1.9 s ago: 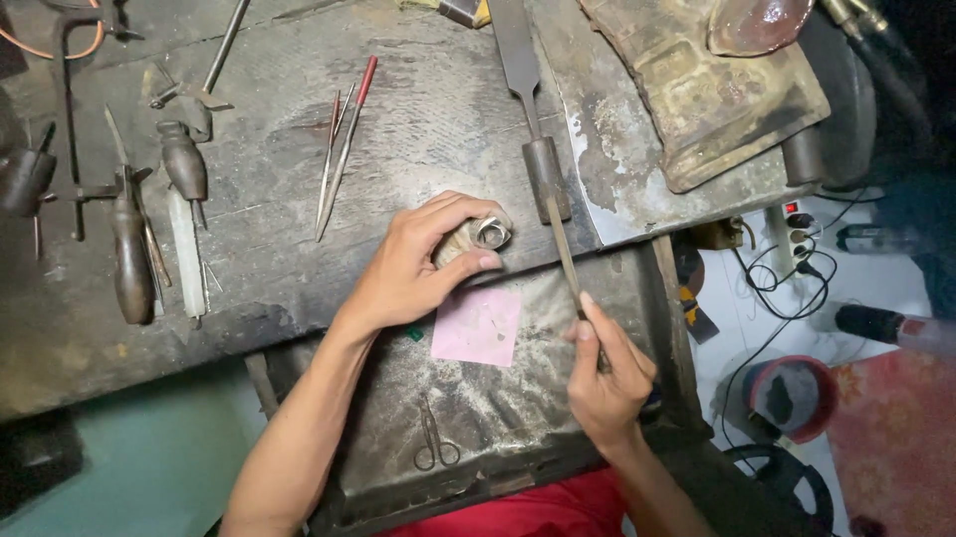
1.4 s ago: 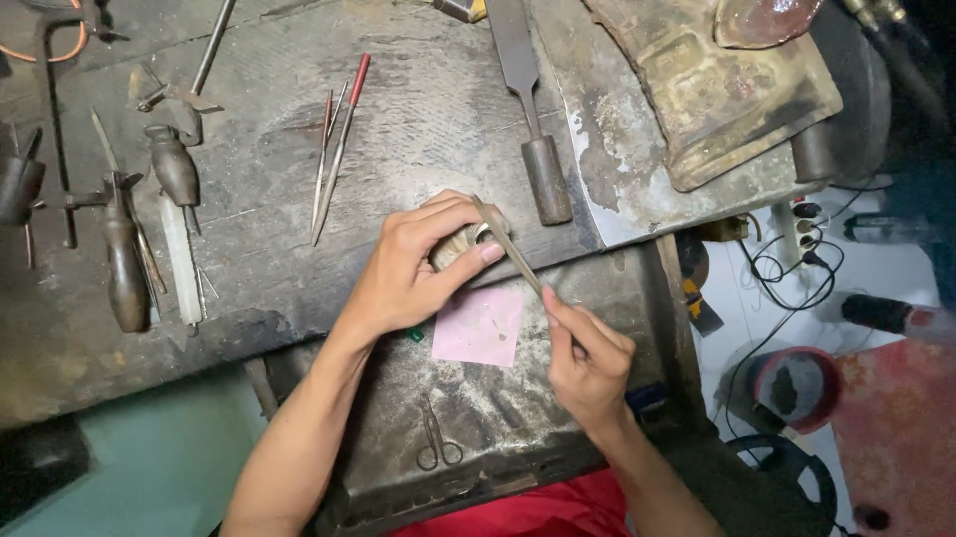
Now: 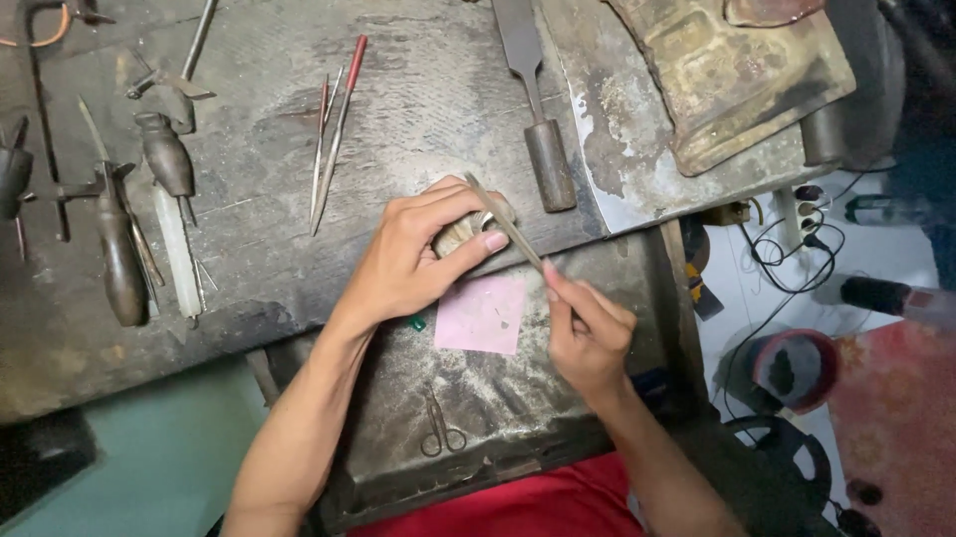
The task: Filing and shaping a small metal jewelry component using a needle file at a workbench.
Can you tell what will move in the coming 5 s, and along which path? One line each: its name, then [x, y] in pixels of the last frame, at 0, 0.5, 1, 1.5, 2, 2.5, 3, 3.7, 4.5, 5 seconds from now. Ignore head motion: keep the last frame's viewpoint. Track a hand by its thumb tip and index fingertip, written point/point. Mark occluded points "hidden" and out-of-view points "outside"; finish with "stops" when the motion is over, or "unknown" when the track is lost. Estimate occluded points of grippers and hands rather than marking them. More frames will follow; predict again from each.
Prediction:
thin needle file: [526, 251] [516, 235] [507, 215] [497, 200] [492, 196] [488, 180] [530, 206] [531, 214] stops
silver ring with square setting: [490, 222] [493, 222] [496, 225] [494, 226] [496, 226] [498, 228] [450, 270] [437, 347] [427, 375] [430, 382]
flat brush with yellow handle: outside outside outside outside outside outside outside outside outside [478, 61]
left hand: [503, 232]/[500, 229] [499, 235]/[499, 229] [504, 238]/[498, 232] [505, 241]/[501, 232] [505, 241]/[501, 232] [504, 245]/[501, 227] [488, 289]/[459, 247] [462, 350]/[438, 334] [454, 395]/[423, 388] [443, 398]/[423, 396]
right hand: [553, 286]/[541, 270] [547, 275]/[535, 258] [547, 264]/[532, 247] [540, 254]/[523, 239] [539, 254]/[523, 238] [540, 248]/[519, 226] [543, 273]/[540, 232] [420, 44]/outside [499, 19]/outside unknown

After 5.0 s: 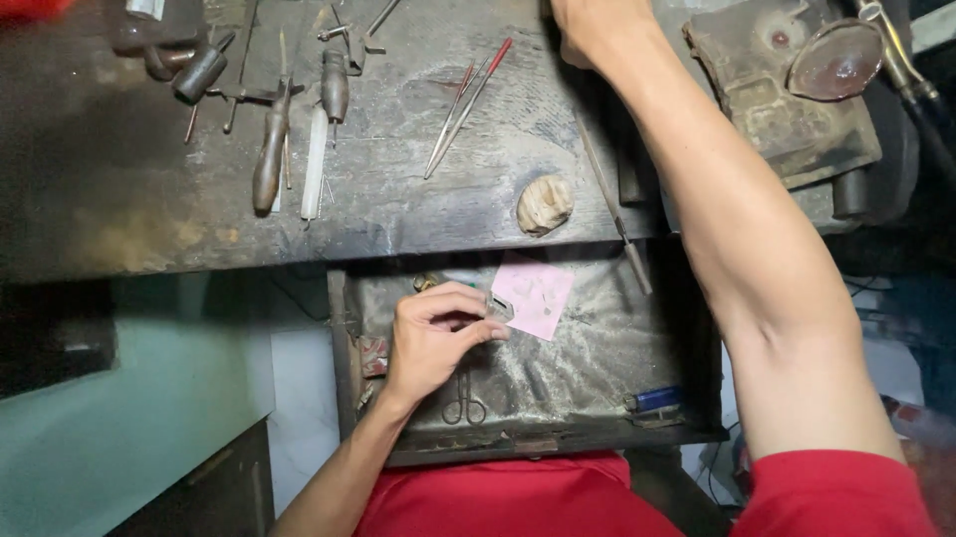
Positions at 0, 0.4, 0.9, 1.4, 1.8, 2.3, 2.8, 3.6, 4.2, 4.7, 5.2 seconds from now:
silver ring with square setting: [499, 310] [499, 312] [494, 280] [479, 276] [485, 277] [492, 278] [546, 314] [551, 314] [544, 317] [549, 313] [534, 300]
flat brush with yellow handle: [594, 62] [620, 129] [664, 242] [583, 289] [534, 295] [604, 366] [642, 334] stops
left hand: [508, 326]/[489, 322] [508, 327]/[470, 305] [500, 293]/[504, 272] [471, 280]/[506, 283] [470, 283]/[511, 283] [478, 265]/[526, 273] [535, 310]/[556, 310] [512, 294]/[530, 279] [511, 312]/[523, 296] [502, 284]/[513, 275] [479, 291]/[496, 269]

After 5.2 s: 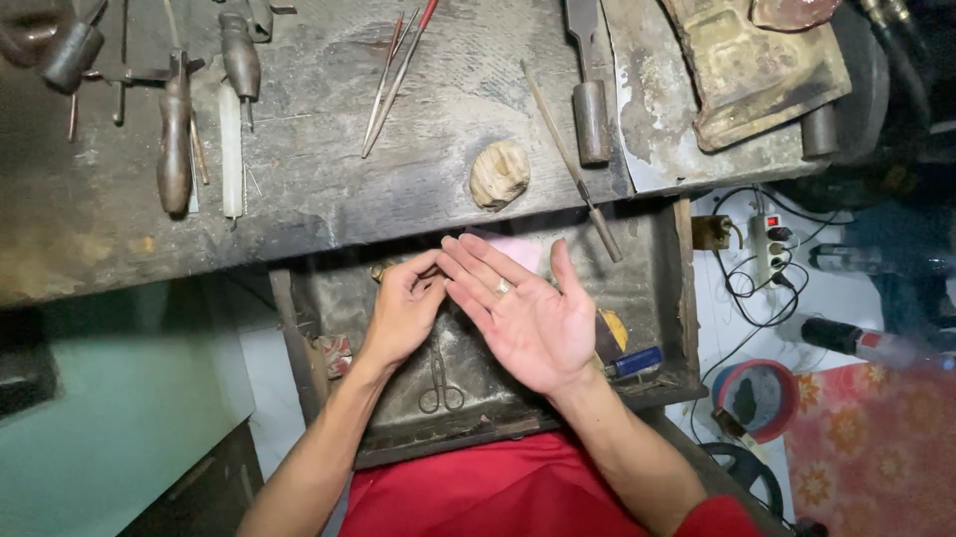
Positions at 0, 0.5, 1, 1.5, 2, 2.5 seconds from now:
silver ring with square setting: [503, 286] [498, 288] [491, 315] [482, 351] [510, 322] [514, 328]
left hand: [447, 277]/[462, 252] [438, 266]/[431, 303] [544, 340]/[558, 310] [456, 306]/[426, 291] [433, 279]/[438, 292] [495, 337]/[503, 297]
right hand: [566, 239]/[463, 237] [528, 247]/[462, 256] [537, 269]/[478, 283] [450, 400]/[432, 329] [461, 349]/[474, 334] [474, 390]/[483, 375]

